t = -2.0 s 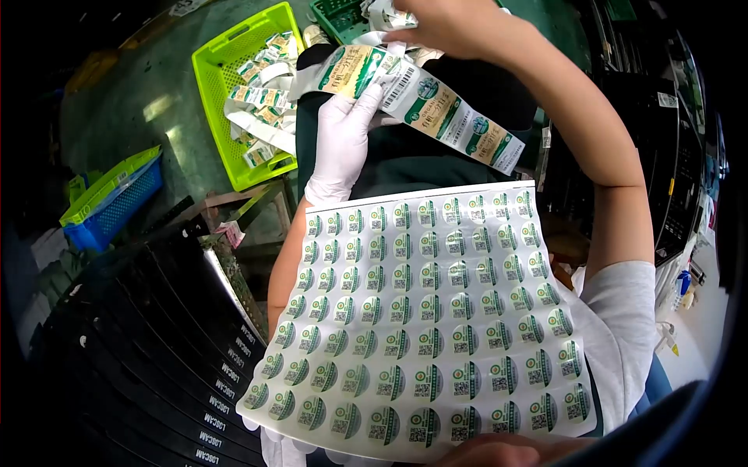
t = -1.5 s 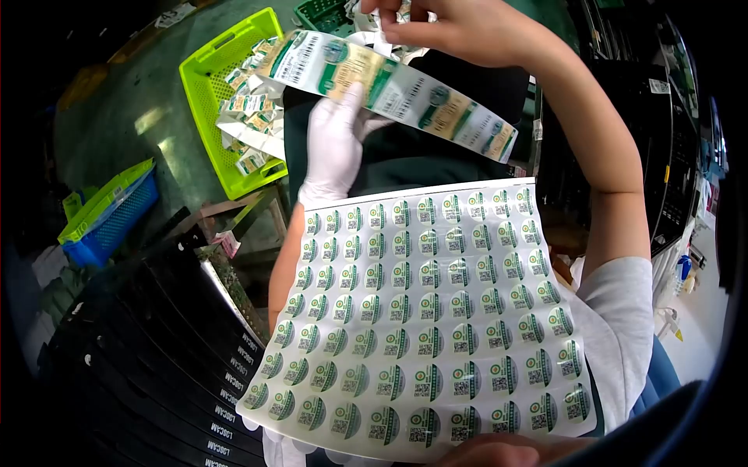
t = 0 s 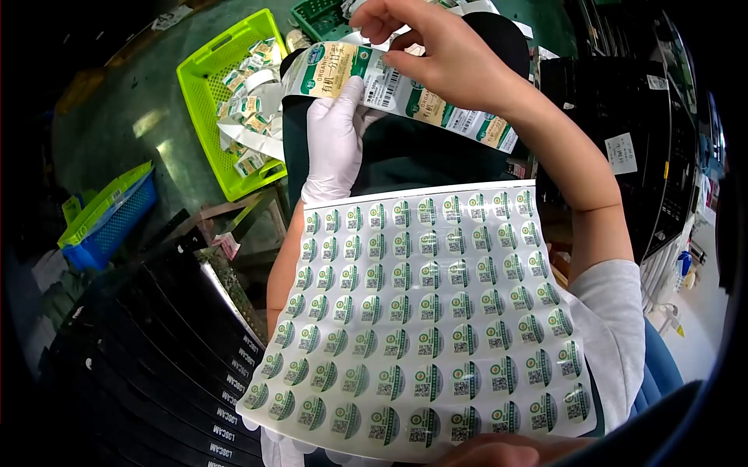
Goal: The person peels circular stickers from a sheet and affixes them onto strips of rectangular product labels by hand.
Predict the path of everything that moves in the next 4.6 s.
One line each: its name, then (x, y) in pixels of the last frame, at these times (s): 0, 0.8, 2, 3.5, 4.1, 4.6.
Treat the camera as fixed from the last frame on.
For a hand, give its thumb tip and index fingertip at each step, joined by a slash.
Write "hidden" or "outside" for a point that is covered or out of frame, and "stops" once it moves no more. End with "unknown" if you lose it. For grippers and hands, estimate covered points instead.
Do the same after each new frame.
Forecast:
strip of rectangular product labels: (386, 86) (383, 98) (385, 104) (290, 233) (301, 228) (503, 177)
sheet of round green stickers: (423, 318) (423, 318) (423, 318) (436, 143) (427, 137) (501, 325)
peeled round green stickers: hidden hidden hidden (377, 30) outside (510, 5)
left hand: (351, 77)/(364, 65) (351, 87)/(366, 71) (323, 97)/(342, 78) (392, 88)/(388, 90) (375, 105)/(377, 92) (435, 375)/(457, 387)
right hand: (395, 52)/(365, 23) (388, 84)/(373, 63) (396, 42)/(394, 40) (373, 78)/(413, 55) (460, 74)/(420, 23) (536, 30)/outside

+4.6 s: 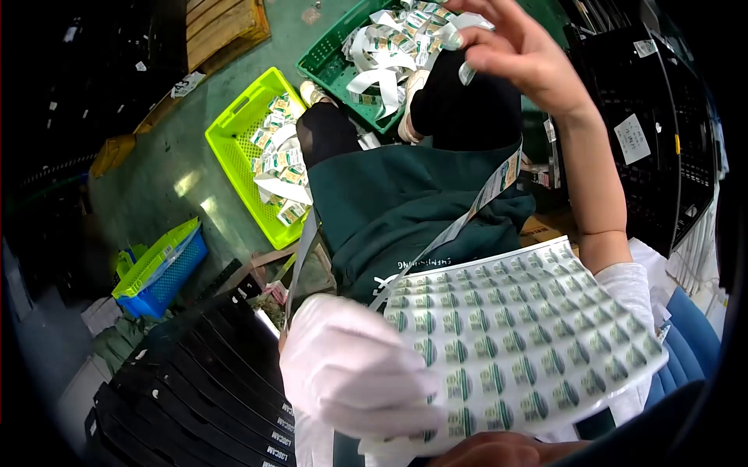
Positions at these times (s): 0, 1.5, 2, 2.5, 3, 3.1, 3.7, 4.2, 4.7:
strip of rectangular product labels: (462, 222) (353, 174) (370, 177) (371, 166) (378, 170) (378, 172) (364, 154) (389, 151) (382, 161)
sheet of round green stickers: (508, 344) (467, 333) stops
left hand: (410, 392)/(425, 401) (318, 169)/(315, 153) (325, 167)/(323, 152) (370, 165)/(366, 142) (333, 157)/(341, 141) (335, 157)/(341, 141) (382, 165)/(387, 143) (344, 153)/(355, 138) (334, 163)/(345, 129)
right hand: (479, 56)/outside (364, 169)/(378, 161) (361, 167)/(396, 140) (308, 125)/(338, 116) (375, 146)/(377, 140) (373, 149)/(378, 139) (324, 134)/(335, 122) (389, 134)/(374, 122) (366, 147)/(375, 133)

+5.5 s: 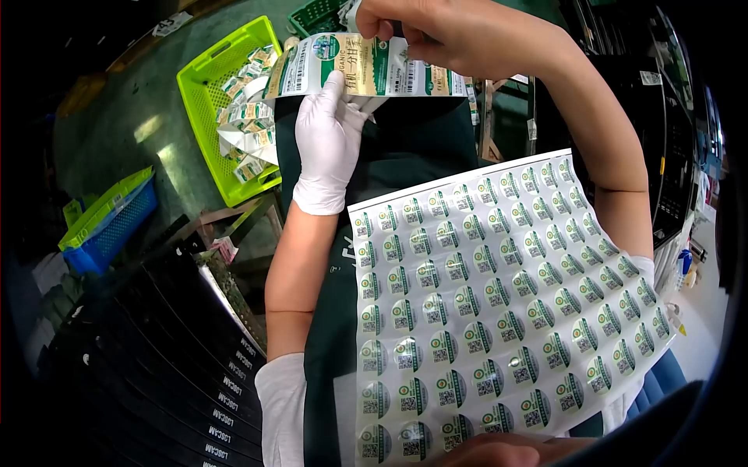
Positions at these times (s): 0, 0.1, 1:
left hand: (329, 75)/(348, 57) (322, 72)/(346, 52) (314, 69)/(333, 50)
right hand: (424, 45)/(381, 32) (416, 37)/(372, 25) (376, 4)/outside

